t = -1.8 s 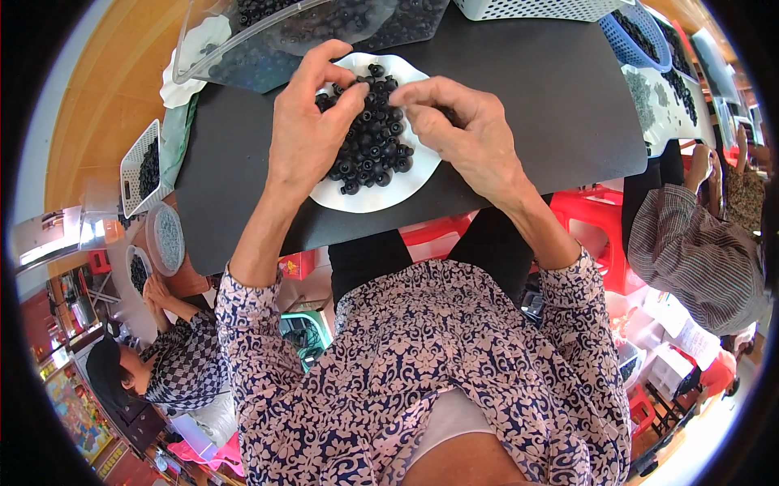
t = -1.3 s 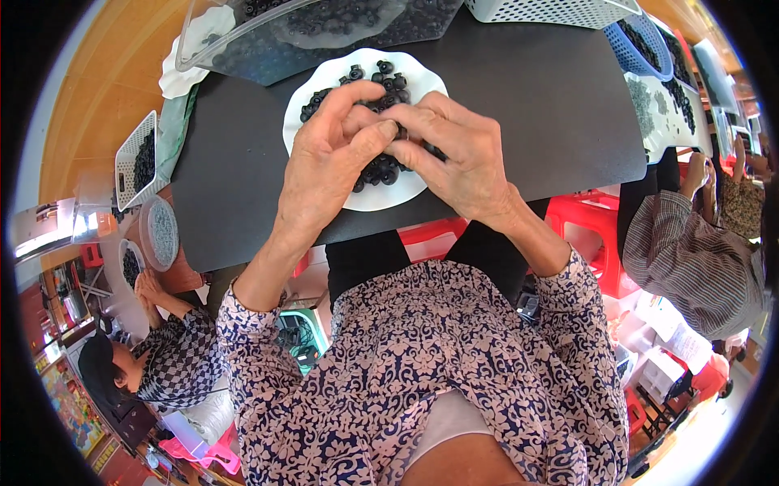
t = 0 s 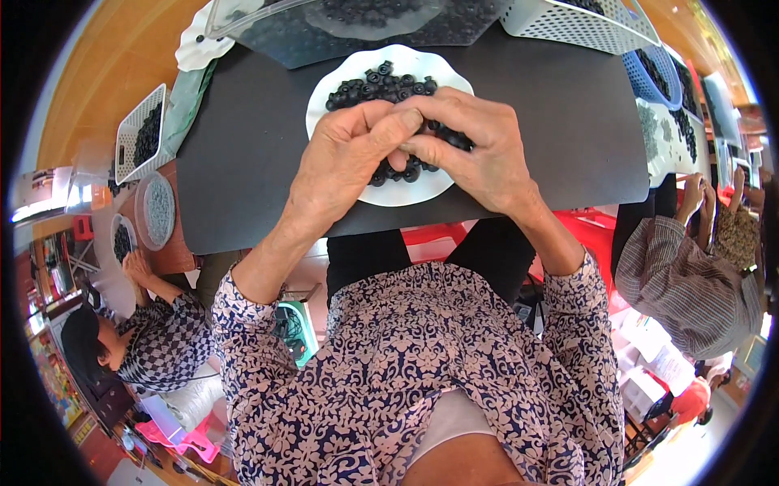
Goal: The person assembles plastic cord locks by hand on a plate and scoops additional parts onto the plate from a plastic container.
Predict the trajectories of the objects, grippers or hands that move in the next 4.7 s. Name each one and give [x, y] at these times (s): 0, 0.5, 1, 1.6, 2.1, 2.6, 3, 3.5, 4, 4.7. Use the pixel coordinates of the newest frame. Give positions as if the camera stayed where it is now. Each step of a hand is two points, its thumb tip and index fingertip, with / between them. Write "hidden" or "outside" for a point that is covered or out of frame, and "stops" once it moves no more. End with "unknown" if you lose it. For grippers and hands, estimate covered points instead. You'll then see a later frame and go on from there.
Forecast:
handful of black cord locks: [450, 136] [446, 165] [463, 150] hidden hidden [442, 126] [477, 128] [479, 162] [488, 132] [475, 137]
left hand: [405, 112]/[414, 136] [349, 131]/[351, 119] [352, 101]/[353, 93] [376, 96]/[389, 87] [399, 99]/[406, 82] [406, 88]/[395, 62] [373, 105]/[378, 88] [376, 107]/[374, 99] [396, 137]/[406, 111] [379, 108]/[380, 95]
right hand: [406, 149]/[401, 109] [416, 169]/[411, 146] [448, 151]/[425, 144] [453, 128]/[432, 132] [458, 125]/[437, 129] [394, 130]/[401, 93] [426, 134]/[436, 115] [451, 126]/[437, 124] [452, 122]/[431, 111] [432, 139]/[439, 119]

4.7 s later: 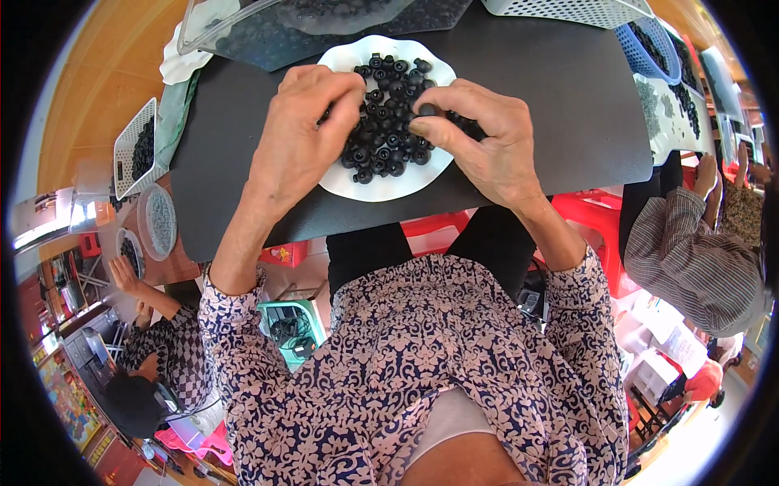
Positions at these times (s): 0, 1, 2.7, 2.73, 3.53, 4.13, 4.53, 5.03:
handful of black cord locks: hidden hidden hidden hidden [390, 70] [459, 106] [399, 72] hidden
left hand: [358, 102]/[359, 89] [371, 119]/[378, 104] [365, 71]/[370, 56] [365, 71]/[368, 56] [361, 70]/[375, 69] [357, 73]/[360, 62] [395, 94]/[401, 63] [355, 117]/[354, 94]
right hand: [414, 129]/[420, 108] [457, 80]/[431, 77] outside outside [382, 88]/[378, 57] [450, 113]/[440, 109] [407, 55]/[380, 82] [396, 78]/[380, 97]

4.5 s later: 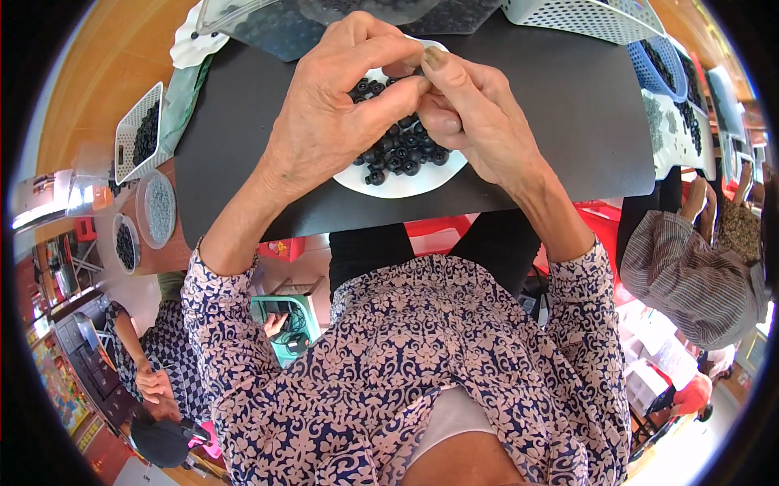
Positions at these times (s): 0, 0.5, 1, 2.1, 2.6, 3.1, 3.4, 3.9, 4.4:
handful of black cord locks: [420, 73] hidden hidden [522, 165] [512, 139] [474, 135] [514, 147] [506, 140] hidden
left hand: [415, 94]/[423, 64] [370, 115]/[371, 91] [394, 116]/[398, 88] [367, 81]/[379, 67] [399, 104]/[402, 91] [396, 97]/[405, 86] [405, 83]/[418, 66] [395, 83]/[401, 69] [418, 80]/[416, 70]
right hand: [430, 57]/[399, 82] [417, 79]/[398, 97] [466, 118]/[446, 114] [519, 143]/[499, 133] [479, 131]/[468, 102] [429, 133]/[426, 106] [480, 143]/[481, 128] [491, 107]/[471, 104] [488, 105]/[466, 99]

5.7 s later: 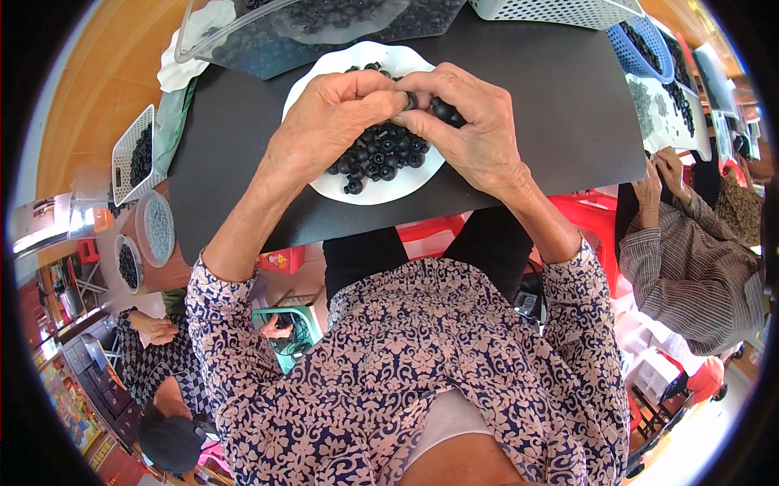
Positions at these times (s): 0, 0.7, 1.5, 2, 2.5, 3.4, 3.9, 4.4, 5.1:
handful of black cord locks: [444, 113] [483, 152] [443, 106] [447, 99] [451, 91] hidden hidden hidden hidden
left hand: [391, 98]/[400, 106] [372, 92]/[380, 74] [385, 95]/[406, 87] [385, 82]/[407, 72] [398, 69]/[415, 76] [341, 150]/[337, 128] [343, 182]/[344, 157] [336, 143]/[338, 120] [308, 146]/[311, 132]
right hand: [404, 117]/[401, 86] [466, 117]/[445, 115] [400, 108]/[396, 75] [482, 119]/[465, 117] [405, 93]/[403, 53] outside [479, 18]/outside [406, 115]/[398, 108] [366, 110]/[356, 98]

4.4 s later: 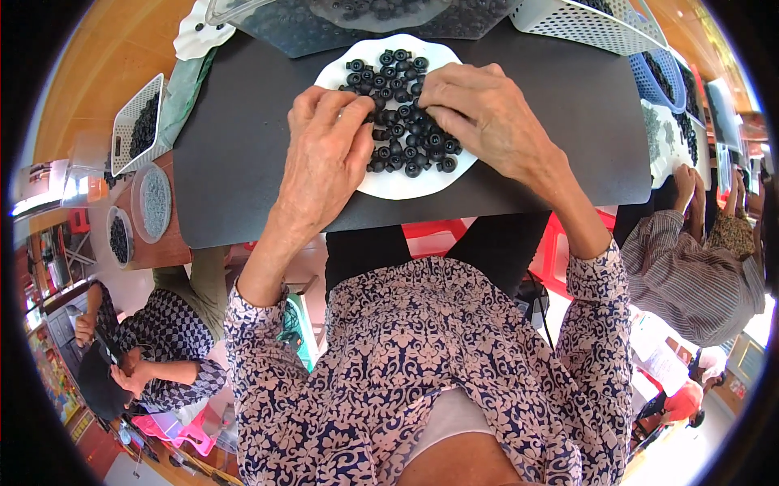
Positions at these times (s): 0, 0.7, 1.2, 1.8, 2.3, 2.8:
handful of black cord locks: hidden hidden [442, 122] [444, 138] [463, 134] hidden
left hand: [362, 132]/[367, 108] [335, 130]/[341, 116] [383, 100]/[391, 94] [394, 109]/[393, 85] [383, 60]/[373, 52] [403, 98]/[401, 70]
right hand: [437, 113]/[430, 105] [394, 102]/[385, 89] [394, 122]/[402, 95] [393, 139]/[401, 114] [414, 135]/[433, 120] [436, 75]/[420, 85]

